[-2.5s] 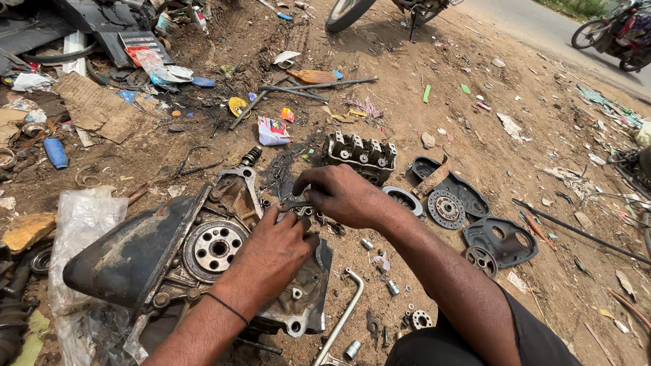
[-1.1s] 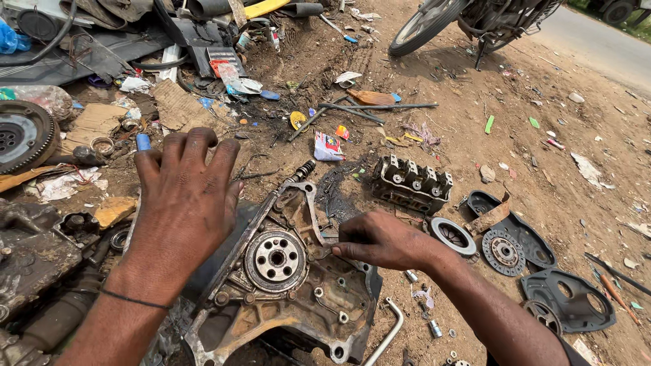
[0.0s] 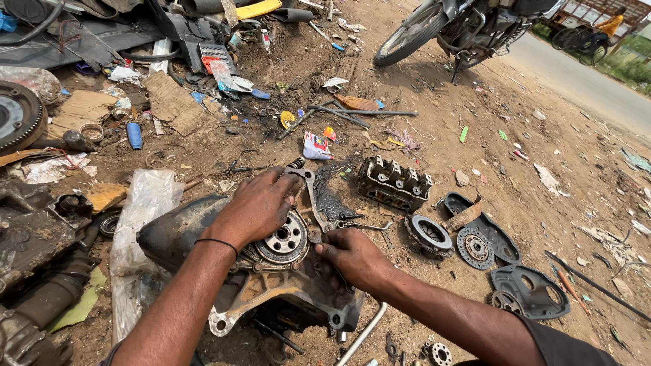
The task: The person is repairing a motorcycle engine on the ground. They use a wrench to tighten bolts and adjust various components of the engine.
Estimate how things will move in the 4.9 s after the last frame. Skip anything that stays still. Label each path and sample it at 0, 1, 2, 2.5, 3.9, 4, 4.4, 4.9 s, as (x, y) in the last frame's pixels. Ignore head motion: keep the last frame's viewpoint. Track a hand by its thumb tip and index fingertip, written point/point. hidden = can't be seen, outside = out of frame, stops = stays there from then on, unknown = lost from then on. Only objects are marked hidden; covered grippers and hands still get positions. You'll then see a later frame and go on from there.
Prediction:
small metal wrench: (317, 242) (320, 238) (319, 205) (340, 214) (267, 251) (261, 254) (289, 232) (316, 210)
engine block with black oil pan: (267, 252) (245, 253) (268, 239) stops
left hand: (290, 202)/(292, 179) (319, 188)/(297, 170) (260, 176)/(256, 158) (272, 179)/(266, 168) (254, 166)/(258, 152) (247, 153)/(251, 141) (263, 204)/(261, 191) (266, 208)/(262, 196)
right hand: (321, 249)/(323, 262) (318, 245)/(329, 256) (318, 212)/(323, 201) (341, 226)/(342, 228) (274, 234)/(265, 218) (288, 269)/(272, 262) (350, 276)/(346, 279) (321, 191)/(317, 175)

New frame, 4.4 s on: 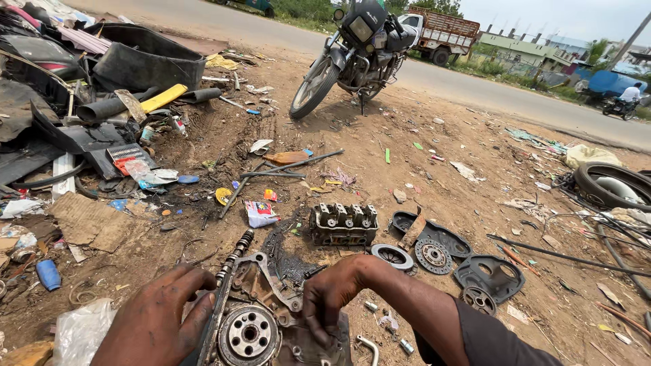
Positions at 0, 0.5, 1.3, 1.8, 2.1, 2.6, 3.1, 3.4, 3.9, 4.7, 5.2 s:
small metal wrench: (252, 315) (275, 278) (294, 297) (295, 291) (309, 308) (299, 299) (288, 326) (282, 310) (228, 277) (267, 273) (281, 299)
left hand: (216, 298)/(210, 283) (220, 300)/(212, 286) (177, 265)/(170, 260) (234, 282)/(217, 273) (253, 287)/(246, 270) (263, 304)/(277, 282) (259, 317)/(271, 300) (250, 315)/(266, 299) (208, 290)/(221, 264) (199, 284)/(212, 252) (145, 270)/(146, 240)
right hand: (328, 335)/(325, 339) (274, 257)/(265, 241) (318, 307)/(315, 314) (308, 291)/(305, 289) (321, 297)/(305, 293) (316, 299)/(311, 294) (292, 326)/(291, 325) (295, 314)/(296, 313) (236, 266)/(235, 255) (257, 256)/(246, 248) (309, 292)/(303, 297)

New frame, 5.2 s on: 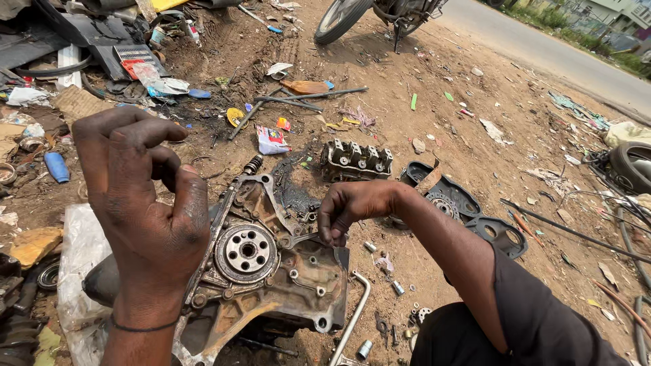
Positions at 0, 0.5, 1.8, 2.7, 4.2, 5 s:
small metal wrench: (304, 239) hidden (297, 216) (298, 209) (340, 228) (283, 223)
left hand: (178, 178)/(182, 146) (211, 166)/(209, 148) (276, 213)/(272, 199) (282, 244)/(287, 220) (314, 241)/(307, 236) (250, 198)/(243, 181)
right hand: (332, 238)/(326, 241) (326, 295)/(318, 298) (301, 191)/(294, 181) (292, 184)/(284, 176) (343, 201)/(347, 202) (299, 225)/(302, 227)

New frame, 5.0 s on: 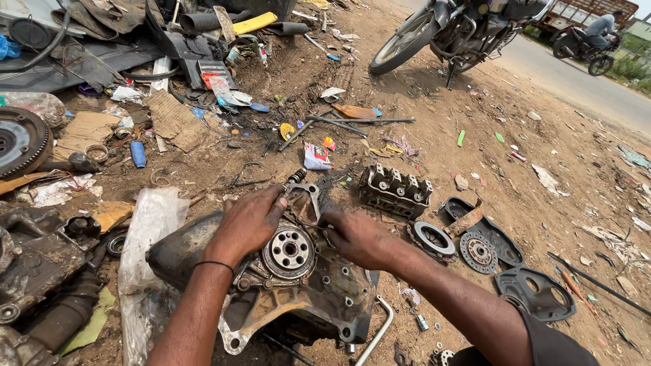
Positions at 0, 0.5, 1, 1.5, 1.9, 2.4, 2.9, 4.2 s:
small metal wrench: (311, 228) (301, 225) (304, 224) (303, 210) (303, 215) (307, 182) hidden hidden
engine block with black oil pan: (275, 262) (265, 260) (259, 268) (259, 268) (259, 261) (259, 268) (265, 273) (265, 273)
left hand: (285, 202)/(279, 186) (298, 202)/(282, 188) (299, 207)/(281, 188) (312, 195)/(285, 201) (312, 199)/(292, 190) (300, 185)/(279, 197) (139, 167)/(148, 157) (205, 186)/(209, 177)
right hand: (326, 231)/(328, 234) (311, 238)/(318, 243) (314, 238)/(317, 240) (302, 234)/(311, 242) (301, 224)/(316, 235) (315, 181)/(328, 190) (236, 244)/(230, 232) (302, 282)/(294, 286)

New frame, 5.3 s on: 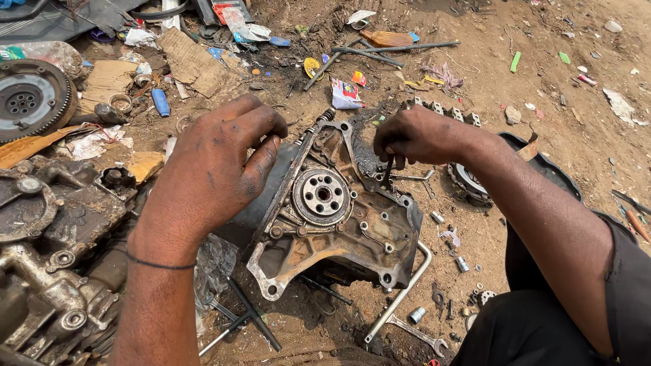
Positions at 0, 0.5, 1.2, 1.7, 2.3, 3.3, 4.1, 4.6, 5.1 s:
small metal wrench: (388, 171) (381, 173) (382, 175) (364, 132) (369, 176) (359, 179) (361, 185) (358, 147) hidden
left hand: (276, 145)/(275, 132) (278, 145)/(276, 133) (242, 130)/(247, 121) (260, 140)/(259, 128) (309, 173)/(314, 150) (305, 165)/(308, 149) (295, 169)/(312, 149) (291, 162)/(296, 147) (206, 138)/(205, 130)
right hand: (381, 148)/(375, 154) (381, 157)/(375, 161) (385, 155)/(377, 161) (387, 120)/(389, 121) (392, 176)/(398, 187) (377, 187)/(383, 201) (372, 188)/(367, 203) (378, 129)/(383, 124) (298, 193)/(296, 190)

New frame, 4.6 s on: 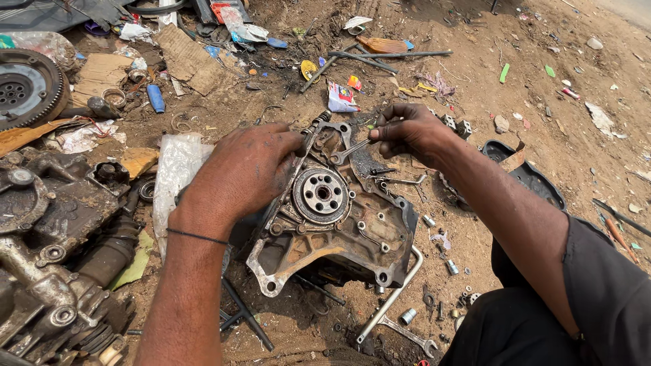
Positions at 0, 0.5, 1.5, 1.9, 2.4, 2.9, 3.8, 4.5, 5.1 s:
small metal wrench: (355, 148) hidden hidden (377, 168) (405, 190) (409, 182) (404, 172) stops
left hand: (290, 163)/(294, 147) (205, 139)/(204, 132) (243, 135)/(233, 134) (311, 148)/(308, 139) (336, 167)/(337, 159) (341, 164)/(325, 165) (334, 167)/(323, 168) (339, 164)/(329, 164) (343, 167)/(336, 165)
right hand: (374, 131)/(379, 126) (297, 193)/(295, 190) (337, 195)/(334, 203) (391, 172)/(399, 157) (408, 175)/(397, 181) (424, 172)/(406, 173) (427, 164)/(406, 161) (420, 166)/(402, 162) (425, 164)/(406, 155)

